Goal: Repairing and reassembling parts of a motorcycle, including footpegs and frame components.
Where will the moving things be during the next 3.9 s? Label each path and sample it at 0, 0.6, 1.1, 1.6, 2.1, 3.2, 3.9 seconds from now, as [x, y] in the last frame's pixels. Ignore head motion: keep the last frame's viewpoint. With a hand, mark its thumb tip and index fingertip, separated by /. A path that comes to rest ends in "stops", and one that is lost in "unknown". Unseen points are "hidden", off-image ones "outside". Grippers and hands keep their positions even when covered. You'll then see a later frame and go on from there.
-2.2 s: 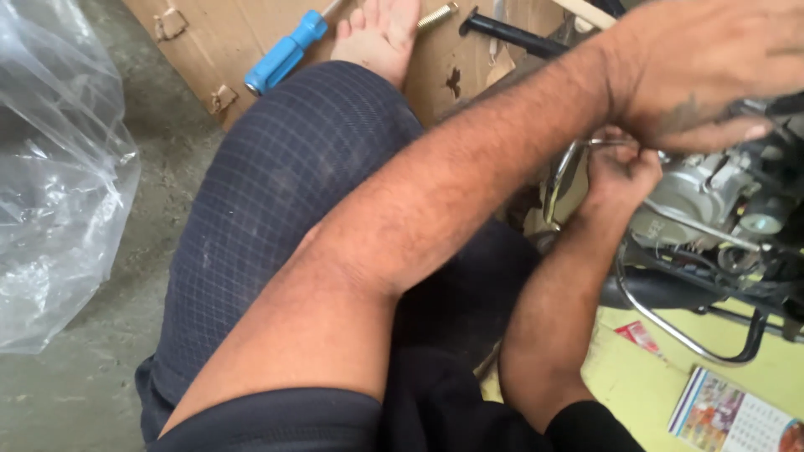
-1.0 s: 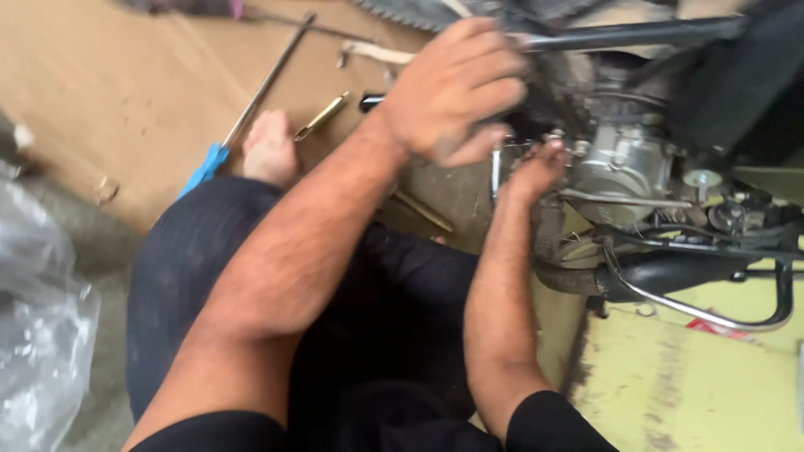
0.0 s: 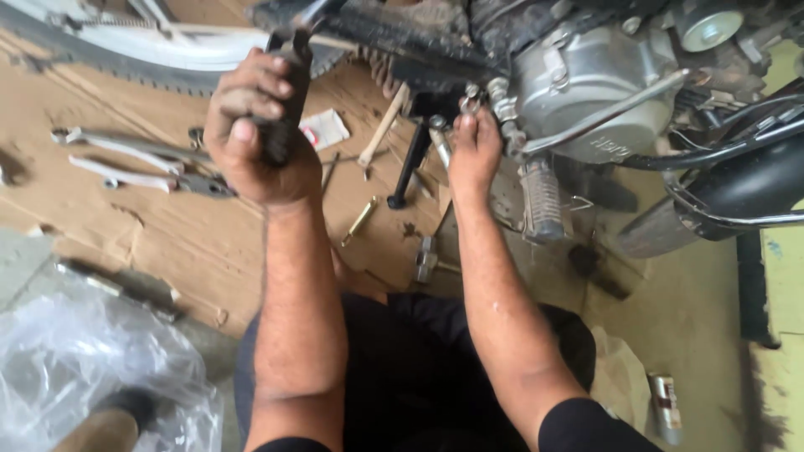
small silver open-end spanner: [471, 103] [463, 99] [471, 102] [470, 111] [479, 164] hidden hidden
left hand: [245, 127]/[273, 112] [258, 113]/[285, 101] [251, 115]/[283, 102] [263, 127]/[291, 113] [379, 134]/[360, 112] [373, 126]/[370, 119] [271, 71]/[268, 67]
right hand: [470, 114]/[463, 105] [467, 105]/[461, 105] [475, 110]/[476, 109] [474, 115]/[480, 112] [475, 193]/[480, 187] [553, 248]/[549, 238] [506, 260]/[496, 253]

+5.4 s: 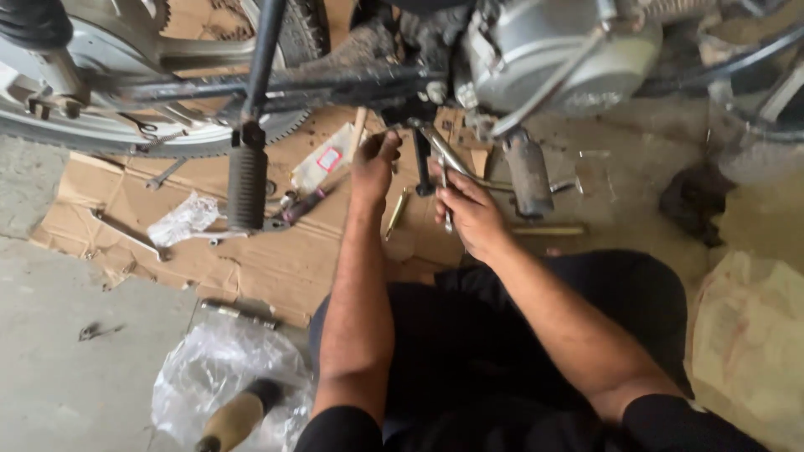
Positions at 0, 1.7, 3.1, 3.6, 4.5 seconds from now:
small silver open-end spanner: [446, 195] [385, 124] [436, 117] [385, 125] [399, 125]
left hand: [389, 134]/[395, 134] [355, 145]/[354, 135] [312, 152]/[309, 140] [306, 153]/[304, 141] [302, 153]/[301, 143]
right hand: [443, 194]/[435, 175] [359, 150]/[362, 153] [440, 127]/[440, 118] [388, 133]/[375, 138] [410, 120]/[403, 118]

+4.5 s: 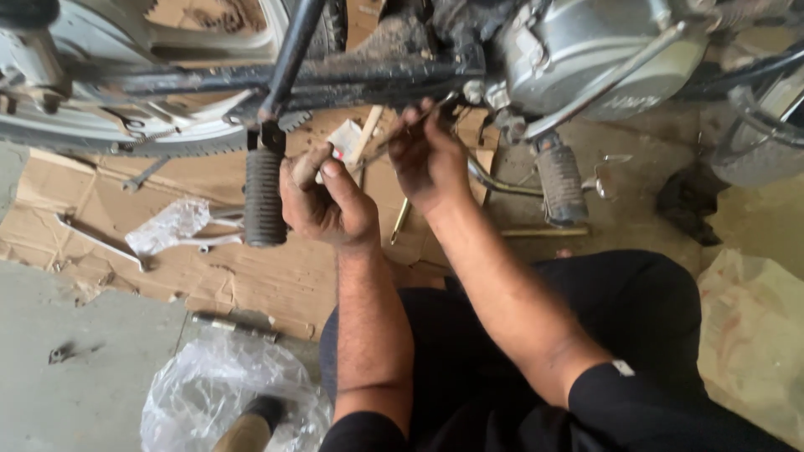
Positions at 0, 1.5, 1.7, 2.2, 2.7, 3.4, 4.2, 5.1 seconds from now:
small silver open-end spanner: [421, 119] [400, 134] [448, 117] [411, 112] [457, 107] [442, 120] [433, 107] [430, 135]
right hand: [434, 113]/[425, 110] [405, 139]/[392, 140] [450, 127]/[441, 124] [432, 111]/[424, 106] [464, 111]/[464, 104] [448, 124]/[437, 124] [440, 112]/[430, 110] [433, 124]/[421, 125]

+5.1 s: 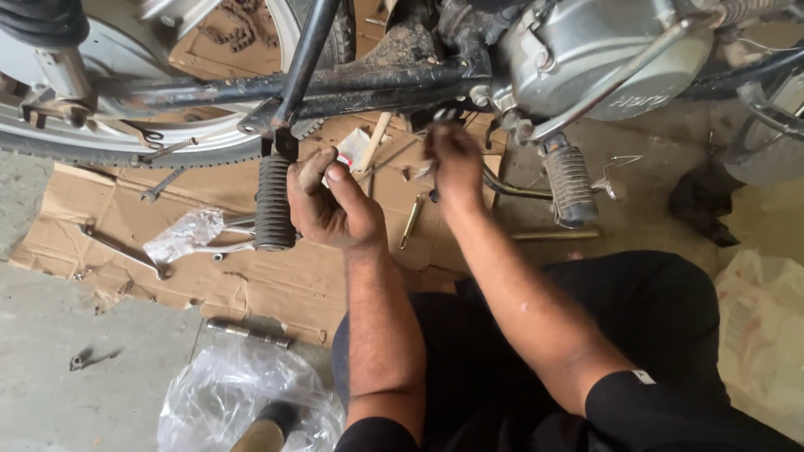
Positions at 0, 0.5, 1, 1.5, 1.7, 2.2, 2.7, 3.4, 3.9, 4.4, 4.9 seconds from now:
small silver open-end spanner: [435, 138] [462, 105] [435, 136] [424, 118] [422, 137] [458, 102] [430, 108] [460, 100] [429, 109] [461, 106] [457, 104]
left hand: [327, 165]/[327, 150] [329, 166]/[328, 152] [326, 163]/[324, 150] [325, 162]/[323, 149] [321, 164]/[320, 148] [414, 119]/[391, 76] [404, 116]/[393, 79] [408, 115]/[383, 78] [402, 115]/[380, 79] [408, 119]/[380, 83] [409, 121]/[380, 84]
right hand: [437, 127]/[425, 128] [467, 105]/[462, 105] [437, 123]/[425, 126] [447, 106]/[435, 105] [438, 118]/[426, 121] [462, 103]/[459, 103] [445, 99]/[431, 102] [464, 100]/[460, 106] [440, 109]/[424, 110] [467, 107]/[461, 107] [461, 105]/[454, 112]

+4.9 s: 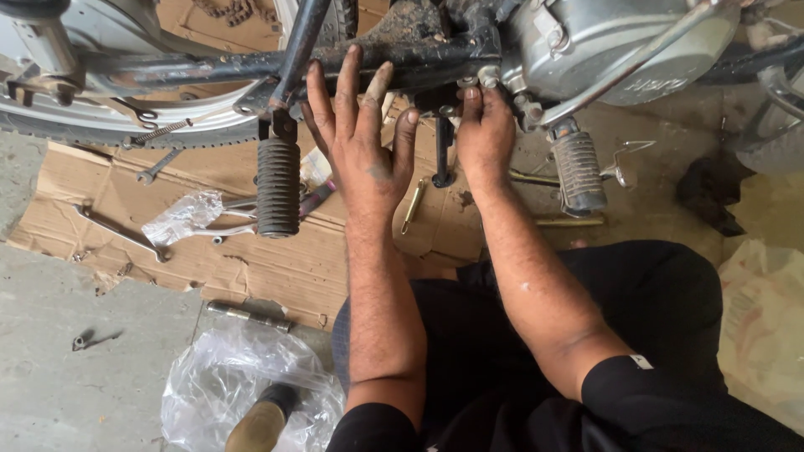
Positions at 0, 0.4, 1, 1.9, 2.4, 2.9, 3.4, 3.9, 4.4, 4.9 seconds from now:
small silver open-end spanner: [466, 90] [467, 91] [468, 91] [459, 92] [467, 85] [441, 91] [462, 93] [462, 89] [441, 124] [434, 127]
right hand: [470, 92]/[462, 99] [451, 83]/[434, 94] [474, 94]/[465, 97] [468, 96]/[455, 100] [471, 83]/[469, 88] [456, 84]/[438, 90] [464, 103]/[452, 117] [468, 88]/[462, 93] [462, 87]/[446, 93] [464, 87]/[437, 110]

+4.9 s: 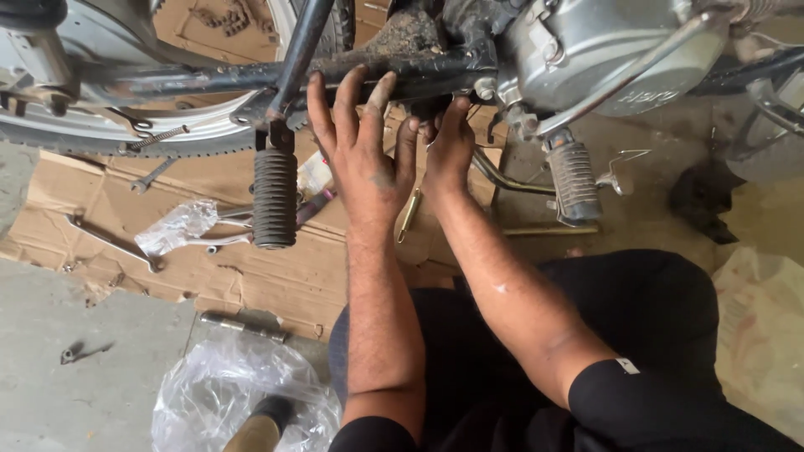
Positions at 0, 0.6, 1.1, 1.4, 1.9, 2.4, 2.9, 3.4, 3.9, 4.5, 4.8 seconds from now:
small silver open-end spanner: [435, 136] [446, 118] [456, 102] [457, 105] [459, 109] [464, 107] [467, 99] hidden hidden hidden hidden
left hand: [412, 114]/[389, 75] [410, 115]/[389, 78] [404, 113]/[389, 73] [407, 112]/[388, 73] [411, 113]/[387, 76] [410, 115]/[386, 77] [410, 113]/[389, 77] [429, 114]/[409, 97] [431, 104]/[401, 74] [430, 106]/[407, 71] [412, 116]/[406, 71]
right hand: [464, 97]/[438, 119] [458, 84]/[421, 114] [466, 102]/[437, 127] [466, 96]/[453, 107] [464, 112]/[455, 126] [466, 116]/[459, 109] [467, 102]/[454, 116] [481, 102]/[462, 116] [484, 97]/[462, 115] [466, 98]/[439, 116] [463, 96]/[441, 118]

